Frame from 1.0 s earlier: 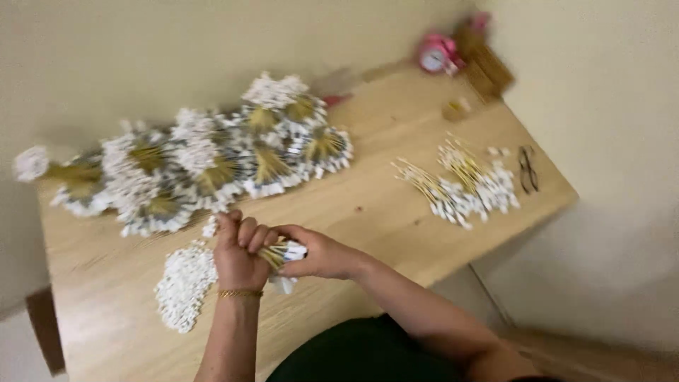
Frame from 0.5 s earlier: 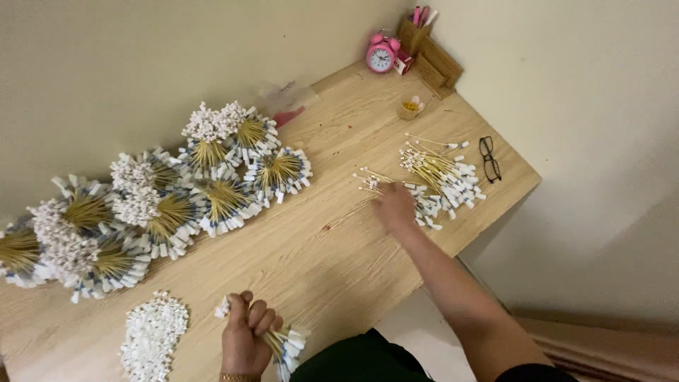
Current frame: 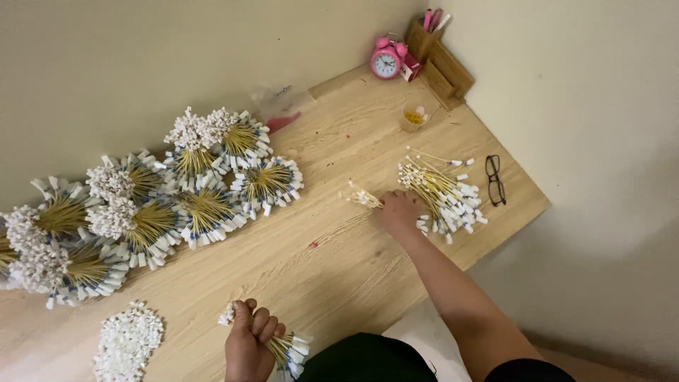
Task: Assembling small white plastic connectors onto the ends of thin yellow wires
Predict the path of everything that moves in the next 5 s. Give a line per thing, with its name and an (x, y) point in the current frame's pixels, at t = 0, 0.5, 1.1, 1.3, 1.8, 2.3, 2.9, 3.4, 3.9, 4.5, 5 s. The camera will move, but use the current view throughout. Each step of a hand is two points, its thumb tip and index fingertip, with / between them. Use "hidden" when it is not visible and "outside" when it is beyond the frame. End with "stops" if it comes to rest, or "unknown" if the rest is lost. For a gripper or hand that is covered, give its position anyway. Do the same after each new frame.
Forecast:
large bundle of yellow wires with white connectors: (267, 340) (283, 345) (263, 354) (265, 334) (268, 321) (259, 309) (297, 251) (280, 265) (283, 287) (275, 302) (271, 304)
small bundle of yellow wires with white connectors: (388, 206) (410, 169) (379, 188) (381, 180) (368, 180) (361, 178) (310, 232) hidden hidden hidden hidden
left hand: (237, 300)/(254, 309) (249, 305)/(268, 310) (229, 319)/(247, 323) (237, 300)/(252, 306) (257, 288)/(262, 292) (259, 271)/(275, 270) (324, 244)/(314, 232) (296, 237)/(296, 245) (275, 246)/(282, 263) (273, 266)/(279, 274) (273, 269)/(275, 286)
right hand: (374, 209)/(382, 203) (399, 158)/(388, 163) (377, 176)/(378, 185) (381, 170)/(371, 173) (370, 168)/(366, 166) (363, 164)/(358, 173) (299, 223)/(290, 221) (268, 239)/(265, 206) (270, 246)/(257, 241) (271, 252)/(266, 248) (259, 250)/(251, 246)

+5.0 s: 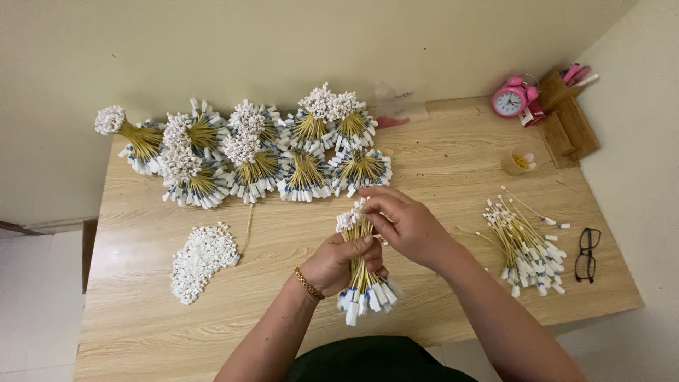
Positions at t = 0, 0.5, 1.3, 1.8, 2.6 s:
large bundle of yellow wires with white connectors: (362, 263) (362, 260) (358, 270) (357, 263) (270, 318)
left hand: (375, 235)/(371, 249) (375, 238)/(375, 243) (374, 253)/(379, 245) (364, 233)/(382, 238) (249, 279)/(252, 295)
right hand: (369, 213)/(363, 207) (370, 217)/(355, 200) (367, 233)/(363, 226) (366, 191)/(356, 167) (253, 226)/(254, 231)

